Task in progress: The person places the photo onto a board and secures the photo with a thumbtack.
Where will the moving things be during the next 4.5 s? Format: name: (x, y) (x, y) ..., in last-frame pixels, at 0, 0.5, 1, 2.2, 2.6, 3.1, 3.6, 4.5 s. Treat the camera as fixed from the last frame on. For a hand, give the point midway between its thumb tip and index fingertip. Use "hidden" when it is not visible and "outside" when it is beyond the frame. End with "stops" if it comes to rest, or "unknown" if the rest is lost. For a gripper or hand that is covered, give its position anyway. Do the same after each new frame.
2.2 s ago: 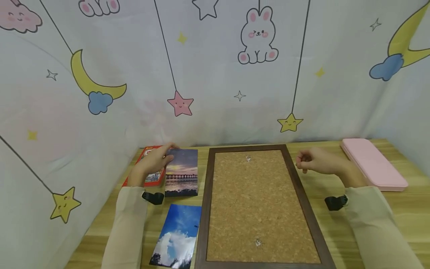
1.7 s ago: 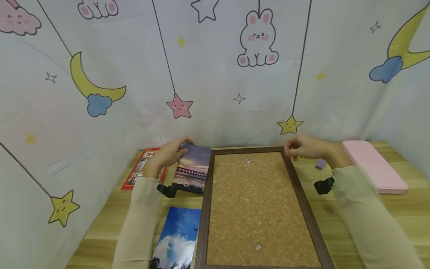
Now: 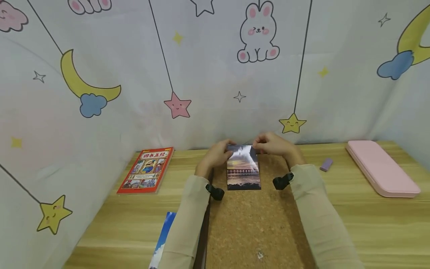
sunset bridge photo: (243, 167) (248, 169) (249, 171) stops
left hand: (231, 148) (234, 151) (236, 154) (237, 158) (237, 158) (237, 157) (237, 158) (230, 160)
right hand: (249, 147) (248, 149) (248, 151) (244, 158) (245, 156) (247, 154) stops

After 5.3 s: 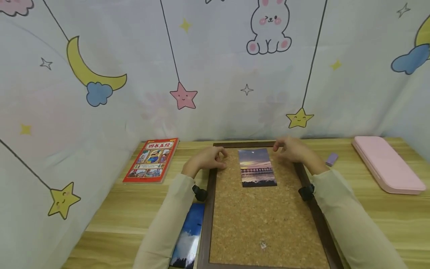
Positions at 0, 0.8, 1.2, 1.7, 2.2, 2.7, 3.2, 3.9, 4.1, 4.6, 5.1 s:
blue sky photo: (187, 238) (187, 238) (187, 238) (187, 238) (187, 238) (187, 238) (185, 238) (187, 237) (185, 238) (180, 236) (178, 236)
left hand: (224, 161) (218, 167) (213, 169) (207, 175) (198, 186) (192, 198) (186, 204) (183, 207) (182, 206) (181, 203) (180, 201)
right hand: (271, 154) (283, 163) (290, 166) (299, 171) (309, 180) (317, 193) (329, 203) (334, 209) (333, 209) (332, 209) (330, 207)

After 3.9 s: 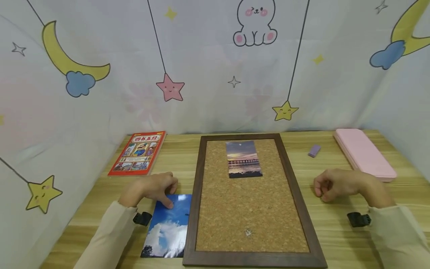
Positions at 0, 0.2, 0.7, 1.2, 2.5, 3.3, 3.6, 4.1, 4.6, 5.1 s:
blue sky photo: (169, 225) (168, 225) (163, 224) (162, 225) (173, 220) (201, 213) (211, 210) (222, 207) (234, 206) (240, 207)
small metal thumbtack: hidden hidden hidden hidden hidden (283, 173) (272, 169) (258, 169) (252, 170) (250, 173)
left hand: (170, 200) (169, 199) (168, 196) (167, 193) (177, 184) (201, 177) (207, 176) (218, 176) (226, 173) (231, 175)
right hand: (315, 197) (314, 198) (313, 197) (311, 196) (306, 185) (278, 172) (268, 169) (255, 166) (249, 168) (246, 170)

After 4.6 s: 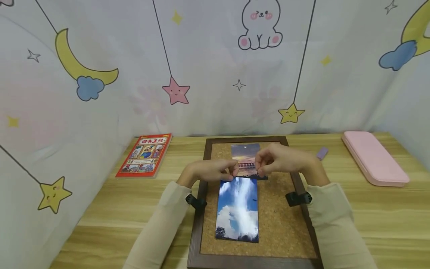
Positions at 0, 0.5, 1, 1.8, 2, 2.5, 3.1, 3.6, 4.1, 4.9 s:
blue sky photo: (238, 209) (245, 211) (251, 212) stops
small metal thumbtack: (257, 173) (254, 176) (253, 177) hidden hidden hidden (247, 187) stops
left hand: (230, 176) (236, 178) (239, 179) (240, 180) (240, 180) (238, 180) (239, 180) (233, 180) stops
right hand: (254, 171) (251, 173) (251, 174) (248, 183) (247, 185) (245, 186) (245, 185) (244, 184) (245, 183) (248, 172)

